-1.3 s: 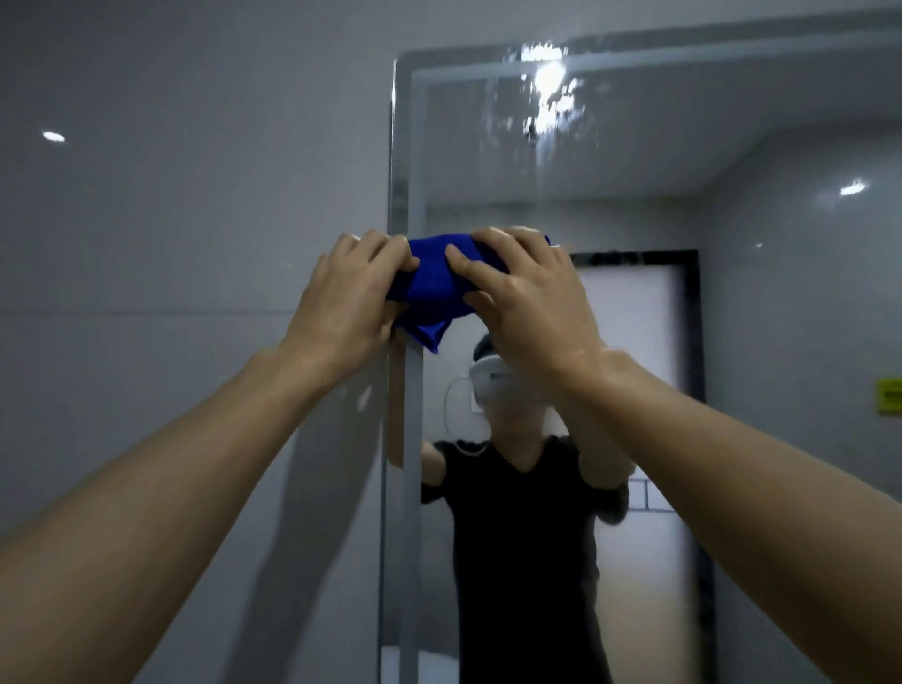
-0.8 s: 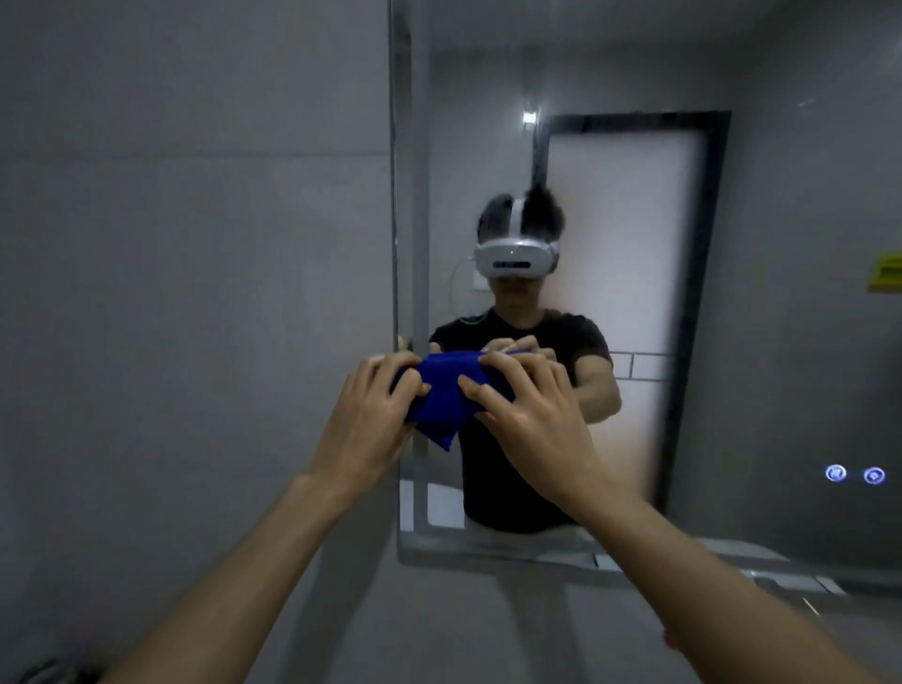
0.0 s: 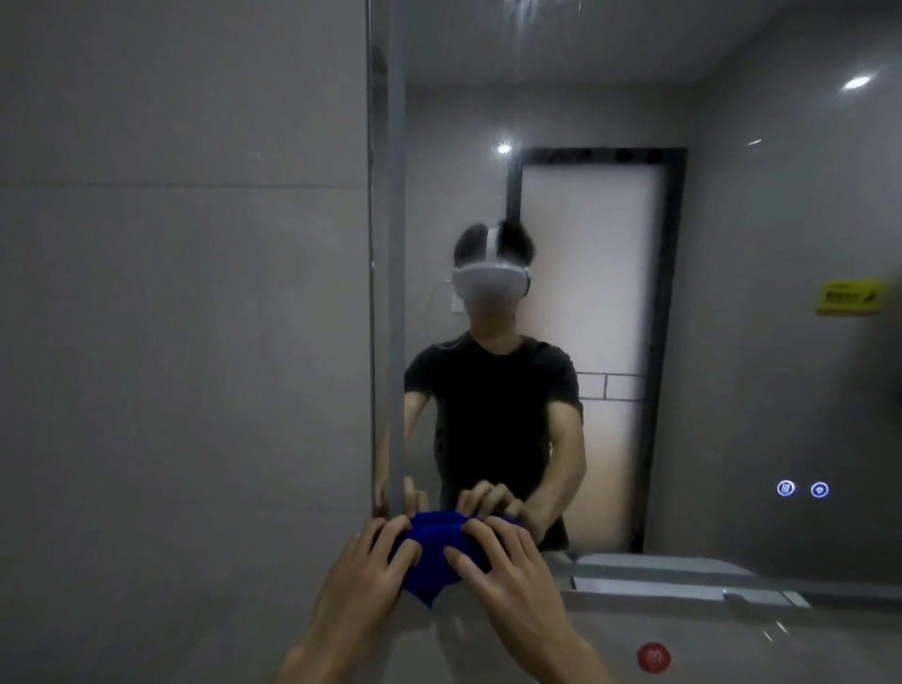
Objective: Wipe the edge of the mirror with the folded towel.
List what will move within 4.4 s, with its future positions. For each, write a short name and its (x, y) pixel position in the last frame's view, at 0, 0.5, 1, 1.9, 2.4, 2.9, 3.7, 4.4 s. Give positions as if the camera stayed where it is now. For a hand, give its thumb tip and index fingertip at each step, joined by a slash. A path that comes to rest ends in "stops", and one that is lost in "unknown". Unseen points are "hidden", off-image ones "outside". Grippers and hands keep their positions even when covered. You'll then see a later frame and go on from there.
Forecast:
blue towel: (441, 547) (435, 311) (430, 89) outside outside outside (849, 37) (819, 302)
left hand: (407, 601)/(412, 560) (382, 353)/(400, 307) (382, 125)/(395, 66) outside outside outside (792, 72)/outside (748, 335)/(798, 274)
right hand: (465, 585)/(454, 554) (470, 331)/(456, 288) (473, 122)/(453, 67) outside outside outside (873, 70)/outside (865, 334)/(854, 279)

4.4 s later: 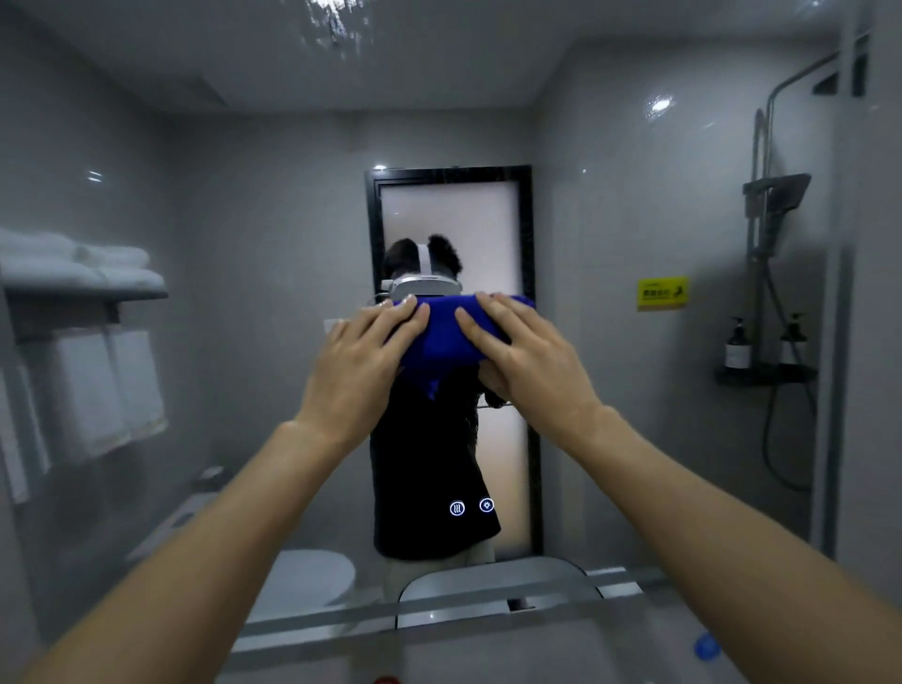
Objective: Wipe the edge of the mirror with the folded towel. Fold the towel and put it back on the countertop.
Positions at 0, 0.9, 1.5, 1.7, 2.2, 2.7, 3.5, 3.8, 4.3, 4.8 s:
blue towel: (445, 336) (461, 668) outside outside outside outside outside outside outside outside
left hand: (388, 372)/(414, 313) outside/(418, 617) outside outside outside outside outside outside outside outside
right hand: (498, 358)/(470, 312) (528, 658)/(487, 625) outside outside outside outside outside outside outside outside

